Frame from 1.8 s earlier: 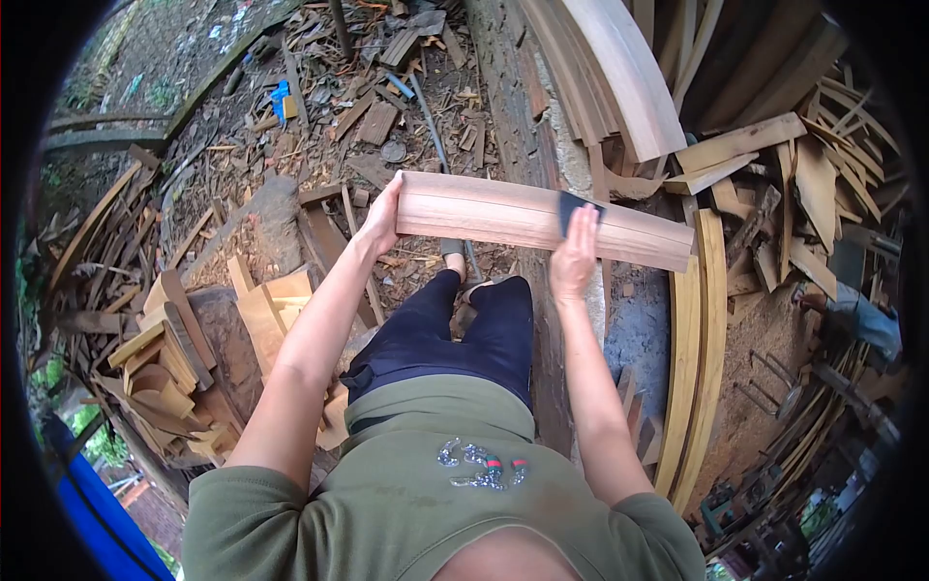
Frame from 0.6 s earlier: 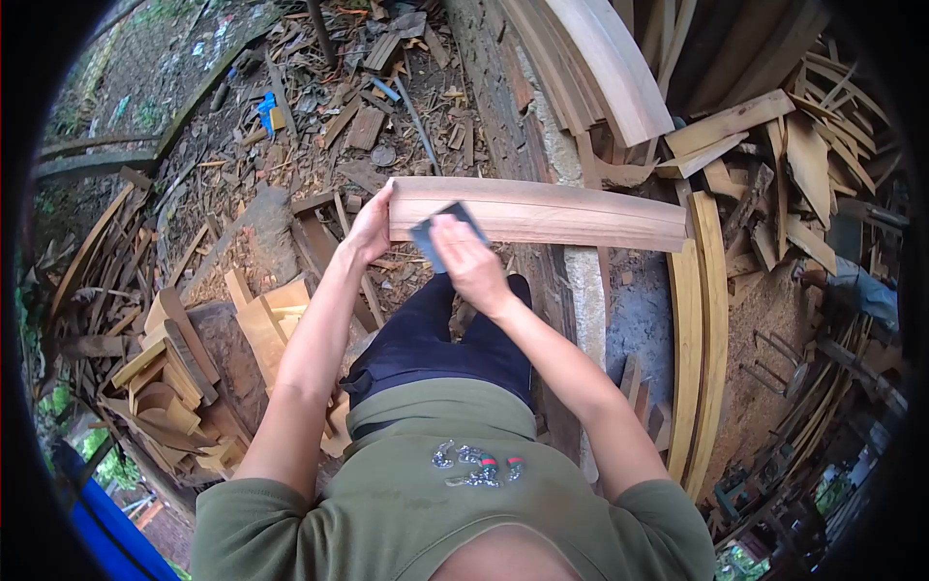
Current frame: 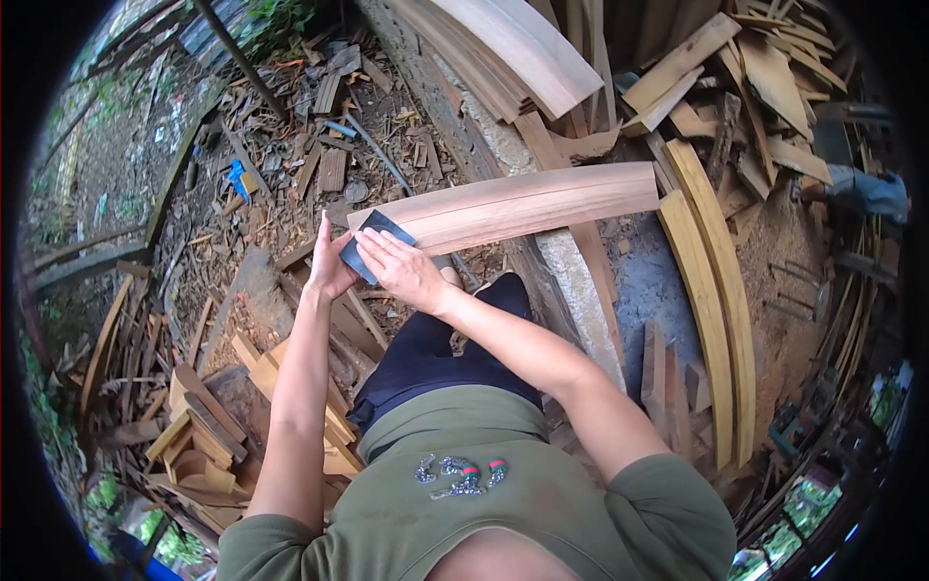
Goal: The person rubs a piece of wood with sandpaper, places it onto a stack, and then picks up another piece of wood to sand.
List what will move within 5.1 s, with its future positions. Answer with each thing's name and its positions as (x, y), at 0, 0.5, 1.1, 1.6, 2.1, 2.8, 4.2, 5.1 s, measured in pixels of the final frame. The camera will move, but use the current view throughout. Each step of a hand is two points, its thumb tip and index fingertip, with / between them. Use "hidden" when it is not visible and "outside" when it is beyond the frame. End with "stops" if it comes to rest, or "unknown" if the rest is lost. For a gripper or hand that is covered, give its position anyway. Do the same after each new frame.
dark sandpaper sheet: (377, 247) (406, 251) (392, 244) (457, 210) (486, 242) (621, 214) (626, 211) (659, 176)
left hand: (324, 214)/(375, 223) (347, 209)/(377, 214) (330, 211)/(374, 216) (366, 213)/(380, 217) (353, 206)/(371, 210) (355, 201)/(369, 209) (357, 196)/(371, 209) (356, 204)/(372, 217)
right hand: (382, 269)/(365, 241) (407, 273)/(393, 245) (392, 261)/(380, 237) (454, 216)/(445, 198) (488, 261)/(473, 233) (614, 227)/(617, 202) (625, 226)/(624, 201) (651, 183)/(654, 169)

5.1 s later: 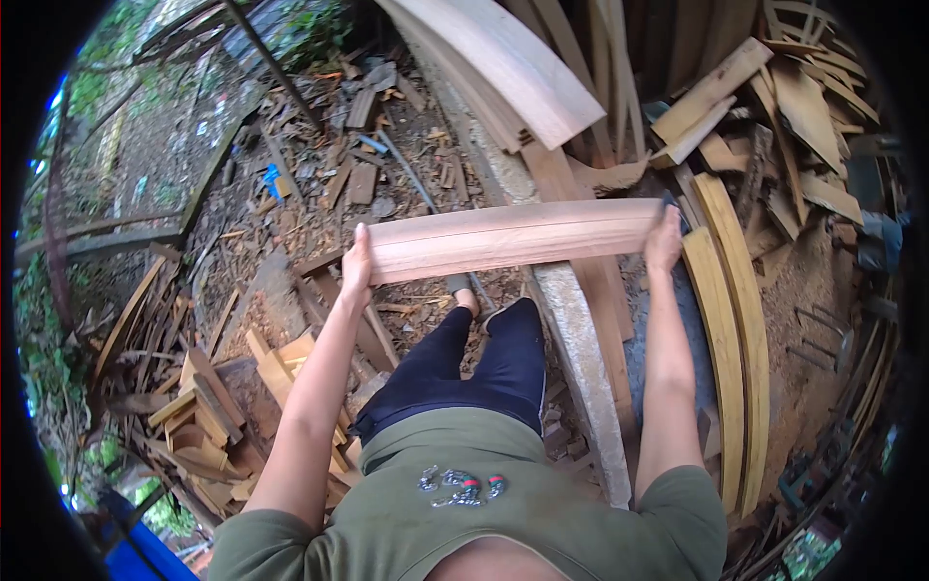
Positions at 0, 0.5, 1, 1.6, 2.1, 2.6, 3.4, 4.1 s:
curved wooden plank with a dark line: (515, 235) (510, 236) (509, 236) (506, 236) (517, 235) (520, 234) (536, 233) (536, 230)
dark sandpaper sheet: (674, 212) (584, 214) (456, 225) (369, 242) (435, 276) (550, 251) (612, 253) (649, 234)
left hand: (362, 225)/(380, 237) (345, 230)/(378, 236) (342, 227)/(383, 232) (325, 230)/(373, 226) (370, 221)/(391, 229) (370, 211)/(386, 220) stops
right hand: (664, 220)/(669, 205) (581, 235)/(576, 205) (459, 240)/(445, 217) (370, 263)/(358, 238) (446, 292)/(429, 267) (554, 268)/(548, 241) (612, 271)/(613, 245) (638, 239)/(646, 223)

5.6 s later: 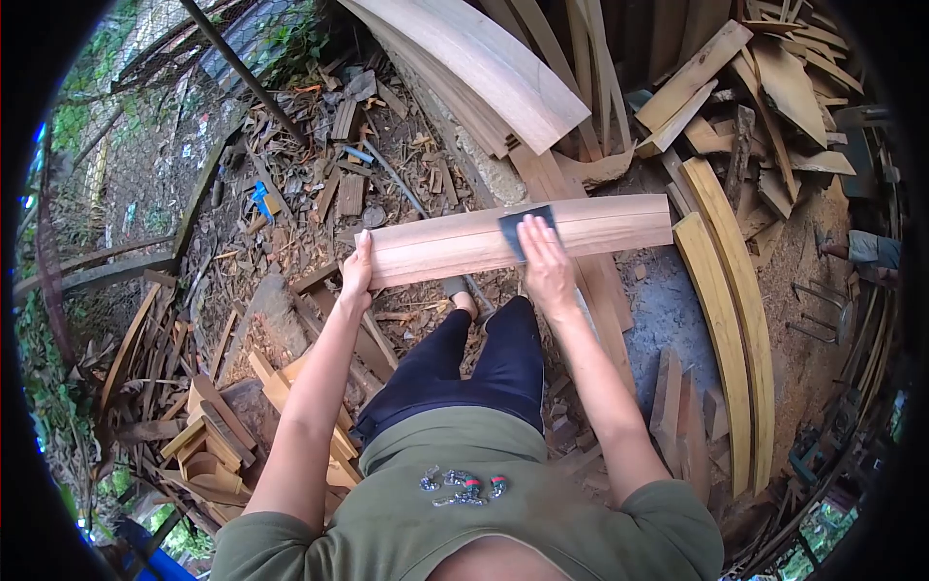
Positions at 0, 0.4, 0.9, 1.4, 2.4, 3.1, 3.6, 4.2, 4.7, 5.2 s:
curved wooden plank with a dark line: (515, 234) (520, 236) (508, 240) (508, 239) (512, 240) (507, 238) (520, 242) (541, 175) (451, 32) (449, 31)
dark sandpaper sheet: (528, 232) (481, 235) (505, 229) (514, 227) (488, 235) (656, 205) (696, 209) (769, 242) (593, 135) (630, 204)
left hand: (366, 232)/(379, 242) (365, 235)/(382, 245) (350, 242)/(381, 246) (355, 246)/(386, 248) (355, 247)/(384, 248) (354, 238)/(380, 244) (338, 258)/(365, 263) (310, 125)/(320, 142) outside outside
right hand: (539, 249)/(525, 224) (487, 253)/(476, 227) (508, 248)/(498, 219) (513, 250)/(509, 218) (499, 249)/(486, 225) (650, 221)/(656, 205) (700, 210)/(686, 209) (780, 249)/(760, 233) (596, 137)/(571, 143) (629, 210)/(612, 227)

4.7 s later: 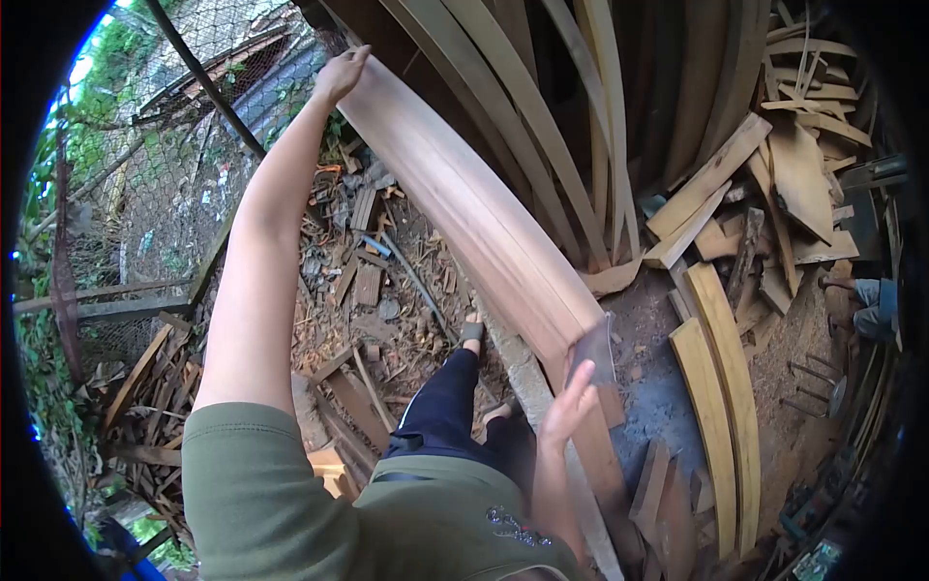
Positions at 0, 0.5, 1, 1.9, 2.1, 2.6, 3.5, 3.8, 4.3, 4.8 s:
dark sandpaper sheet: (591, 353) (618, 385) (609, 480) (594, 503) (594, 505) (605, 495) (601, 497) (609, 491) (620, 484) (639, 486)
curved wooden plank with a corner mark: (602, 381) (602, 381) (602, 381) (598, 361) (597, 361) (599, 366) (600, 370) (595, 373) (668, 388) (633, 461)
left hand: (371, 49)/(356, 61) (483, 121)/(479, 87) (648, 392)/(652, 374) (592, 357)/(600, 342) (590, 355)/(598, 341) (594, 358)/(597, 342) (587, 359)/(597, 347) (588, 357)/(589, 353) (660, 376)/(660, 375) (597, 463)/(600, 438)
right hand: (592, 364)/(571, 351) (614, 396)/(599, 399) (606, 484)/(596, 490) (596, 506)/(595, 510) (596, 508)/(594, 512) (608, 496)/(602, 501) (600, 499)/(599, 501) (608, 491)/(603, 492) (618, 488)/(612, 491) (634, 487)/(632, 482)

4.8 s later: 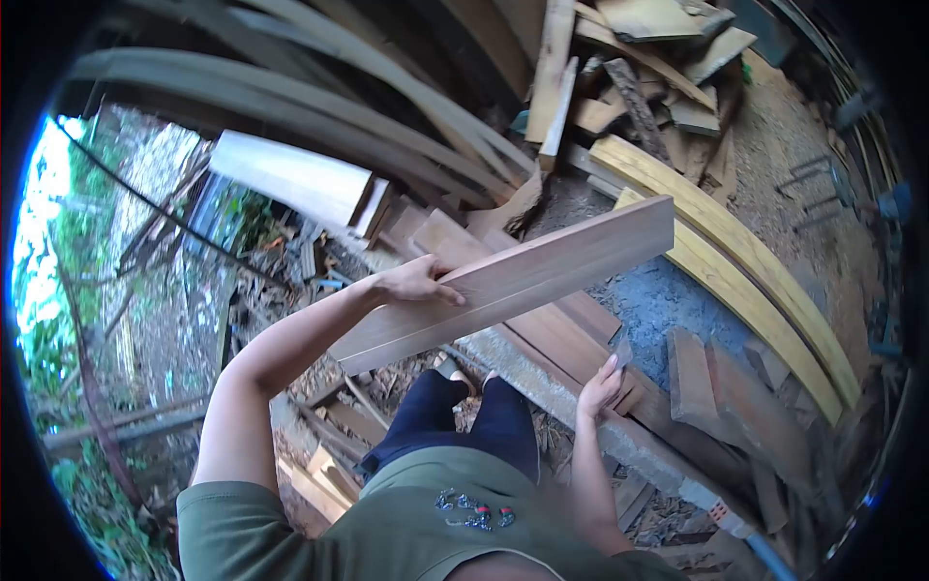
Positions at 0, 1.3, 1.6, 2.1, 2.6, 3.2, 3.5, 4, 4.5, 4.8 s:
dark sandpaper sheet: (621, 357) (428, 298) (449, 254) (461, 247) (465, 243) (477, 229) (472, 253) (485, 264) (453, 286) (409, 316)
curved wooden plank with a corner mark: (501, 286) (418, 315) (406, 314) (421, 305) (428, 304) (429, 305) (428, 306) (425, 305) (408, 313) (407, 316)
left hand: (460, 306)/(466, 286) (321, 378)/(338, 373) (311, 361)/(324, 360) (313, 354)/(327, 357) (326, 359)/(328, 360) (321, 359)/(325, 360) (320, 358)/(322, 360) (322, 358)/(324, 361) (299, 361)/(321, 365) (300, 366)/(326, 364)
right hand: (612, 358)/(612, 359) (436, 318)/(420, 291) (449, 270)/(446, 253) (460, 261)/(458, 244) (466, 261)/(462, 240) (487, 243)/(478, 224) (479, 271)/(470, 249) (493, 280)/(485, 258) (466, 301)/(447, 282) (418, 334)/(405, 313)

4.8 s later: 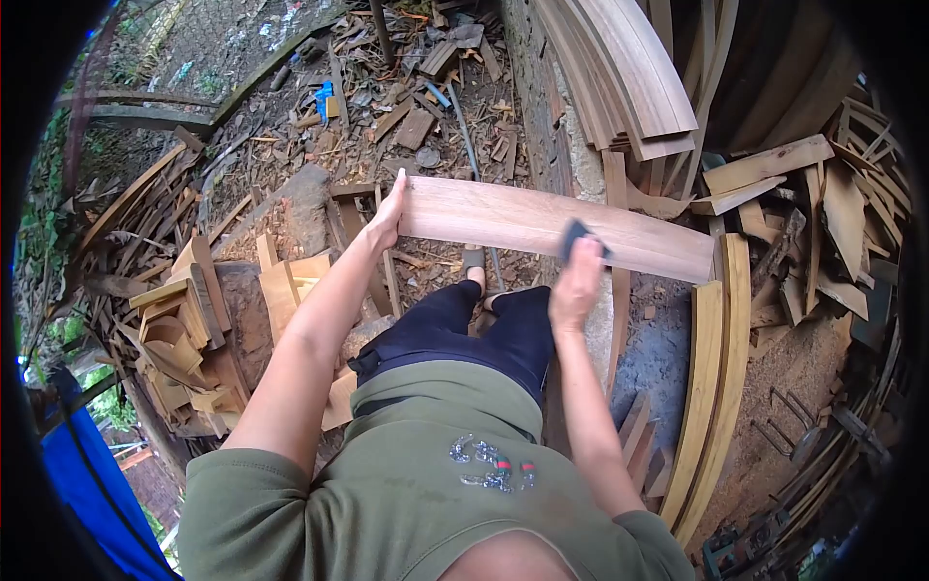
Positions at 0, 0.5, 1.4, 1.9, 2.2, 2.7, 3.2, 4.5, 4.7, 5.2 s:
dark sandpaper sheet: (582, 244) (531, 240) (513, 270) (498, 242) (407, 233) (455, 212) (483, 197) (656, 245) (584, 244) (627, 247)
curved wooden plank with a corner mark: (555, 227) (546, 225) (525, 224) (513, 226) (523, 222) (533, 225) (546, 227) (562, 230) stops
left hand: (402, 171)/(421, 186) (398, 172)/(428, 190) (378, 185)/(423, 196) (368, 186)/(416, 196) (369, 192)/(418, 201) (377, 192)/(421, 202) (381, 194)/(421, 203) (410, 192)/(418, 200) stops
right hand: (573, 266)/(582, 239) (532, 265)/(531, 233) (528, 284)/(503, 257) (510, 260)/(485, 234) (421, 253)/(396, 229) (459, 233)/(446, 204) (480, 220)/(477, 194) (642, 260)/(651, 243) (587, 261)/(585, 239) (628, 265)/(626, 241)

